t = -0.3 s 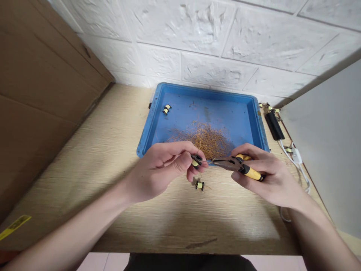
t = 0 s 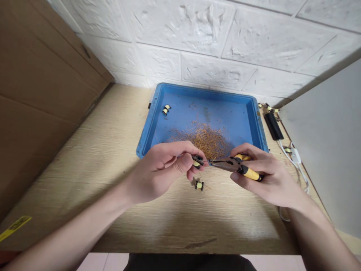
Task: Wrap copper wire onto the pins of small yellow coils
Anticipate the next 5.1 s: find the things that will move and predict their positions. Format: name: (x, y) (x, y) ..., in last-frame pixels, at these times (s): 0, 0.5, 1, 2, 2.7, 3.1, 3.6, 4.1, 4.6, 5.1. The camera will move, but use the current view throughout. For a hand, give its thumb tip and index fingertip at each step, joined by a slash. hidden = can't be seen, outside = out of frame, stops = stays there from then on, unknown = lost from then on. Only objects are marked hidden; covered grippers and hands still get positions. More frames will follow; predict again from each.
yellow-handled needle-nose pliers: (237, 165) (239, 164) (238, 163) (277, 133) (240, 153) (238, 155) (238, 158) (269, 134) (242, 147) (237, 160)
small yellow coil: (197, 161) (197, 159) (197, 157) (197, 164) (193, 150) (195, 150) (196, 155) (200, 162) (197, 154) (201, 159)
left hand: (203, 159)/(206, 167) (199, 154)/(209, 161) (208, 164)/(209, 161) (194, 170)/(214, 185) (199, 154)/(205, 154) (198, 155)/(201, 165) (201, 156)/(205, 161) (195, 165)/(214, 174) (201, 160)/(211, 149) (205, 165)/(212, 153)
right hand: (232, 173)/(244, 185) (230, 171)/(234, 181) (229, 170)/(237, 180) (266, 135)/(259, 145) (235, 162)/(237, 167) (232, 164)/(239, 172) (234, 163)/(247, 176) (257, 139)/(257, 151) (235, 158)/(239, 163) (232, 171)/(237, 175)

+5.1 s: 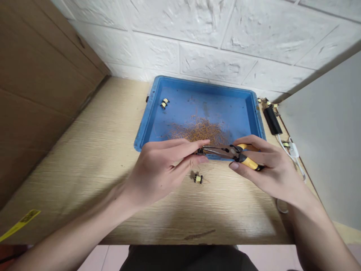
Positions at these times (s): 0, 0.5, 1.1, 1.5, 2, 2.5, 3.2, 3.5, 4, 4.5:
yellow-handled needle-nose pliers: (236, 154) (236, 154) (233, 154) (260, 131) (244, 139) (235, 147) (234, 152) (235, 151) (235, 152) (271, 128)
small yellow coil: (200, 151) (199, 151) (195, 148) (192, 146) (195, 146) (195, 145) (198, 147) (198, 148) (198, 153) (200, 159)
left hand: (203, 157)/(211, 146) (202, 156)/(211, 146) (191, 149)/(202, 148) (188, 146)/(203, 151) (194, 149)/(209, 140) (192, 146)/(211, 134) (193, 149)/(208, 144) (196, 149)/(203, 153) (190, 151)/(205, 156) (192, 157)/(212, 165)
right hand: (230, 164)/(235, 168) (230, 164)/(234, 168) (227, 164)/(236, 173) (252, 136)/(256, 152) (240, 147)/(243, 154) (235, 155)/(236, 161) (230, 160)/(234, 167) (230, 160)/(233, 167) (229, 160)/(240, 170) (256, 133)/(259, 145)

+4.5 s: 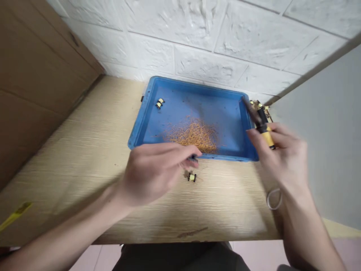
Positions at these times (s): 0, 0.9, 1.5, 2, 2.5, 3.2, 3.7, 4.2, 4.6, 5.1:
yellow-handled needle-nose pliers: (261, 127) (233, 130) (228, 130) (229, 130) (225, 140) (225, 134) (215, 108) (215, 111) stops
small yellow coil: (193, 157) (162, 119) hidden hidden hidden hidden hidden hidden hidden hidden
left hand: (185, 156)/(205, 163) (168, 121)/(169, 118) (197, 125)/(186, 129) (185, 117)/(174, 134) (172, 111)/(167, 136) (158, 103)/(162, 123) (164, 105)/(168, 118) (171, 107)/(161, 136) (168, 108)/(164, 135) (169, 114)/(163, 137)
right hand: (247, 132)/(250, 144) (238, 138)/(236, 140) (233, 138)/(230, 139) (231, 138)/(230, 142) (224, 147)/(228, 152) (223, 140)/(229, 131) (211, 113)/(212, 104) unknown

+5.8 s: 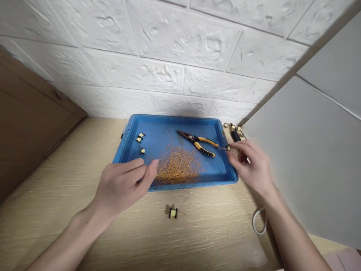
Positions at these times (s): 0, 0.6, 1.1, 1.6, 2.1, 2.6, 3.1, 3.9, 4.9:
small yellow coil: (228, 148) (172, 169) (166, 164) (170, 167) (169, 169) (169, 170) (167, 168) (168, 173) (168, 174)
left hand: (155, 161)/(139, 185) (168, 169)/(165, 164) (166, 166)/(168, 165) (168, 169)/(173, 166) (165, 171)/(169, 178) (167, 171)/(169, 180) (163, 170)/(168, 175) (164, 175)/(168, 181) (165, 174)/(168, 181)
right hand: (230, 153)/(228, 148) (173, 176)/(168, 169) (169, 180)/(179, 173) (175, 166)/(178, 172) (175, 168)/(180, 174) (176, 168)/(184, 175) (181, 161)/(179, 167) (179, 163)/(183, 170) (173, 180)/(175, 175)

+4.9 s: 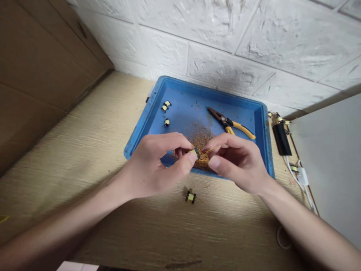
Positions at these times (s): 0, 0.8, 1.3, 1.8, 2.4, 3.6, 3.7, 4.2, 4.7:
small yellow coil: (195, 154) (197, 153) (197, 153) (198, 153) (198, 157) (198, 158) (199, 157) (200, 156) (202, 160)
left hand: (190, 153)/(193, 162) (194, 154)/(194, 158) (194, 155)/(196, 157) (195, 154)/(195, 158) (194, 155)/(196, 163) (191, 156)/(192, 165) (191, 155)/(192, 164) (194, 155)/(195, 163) (197, 160)/(199, 166)
right hand: (204, 164)/(206, 158) (198, 164)/(206, 159) (200, 160)/(206, 157) (207, 152)/(215, 158) (200, 163)/(210, 161) (200, 165)/(200, 160) (200, 165)/(202, 160) (201, 163)/(209, 164) (202, 161)/(209, 165)

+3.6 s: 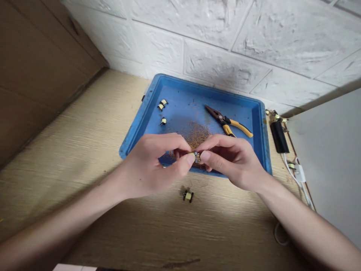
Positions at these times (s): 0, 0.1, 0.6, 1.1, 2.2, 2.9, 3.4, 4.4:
small yellow coil: (195, 157) (196, 156) (197, 155) (199, 159) (194, 156) (197, 162) (195, 157) (186, 160)
left hand: (188, 155)/(189, 164) (188, 154)/(189, 163) (191, 154)/(192, 162) (194, 159)/(196, 165) (192, 155)/(191, 164) (196, 165)/(200, 168) (192, 158)/(196, 162) (182, 156)/(183, 166)
right hand: (196, 163)/(197, 159) (197, 164)/(199, 159) (197, 162)/(206, 162) (199, 160)/(206, 164) (199, 155)/(202, 163) (203, 161)/(205, 167) (200, 154)/(208, 163) (200, 167)/(207, 164)

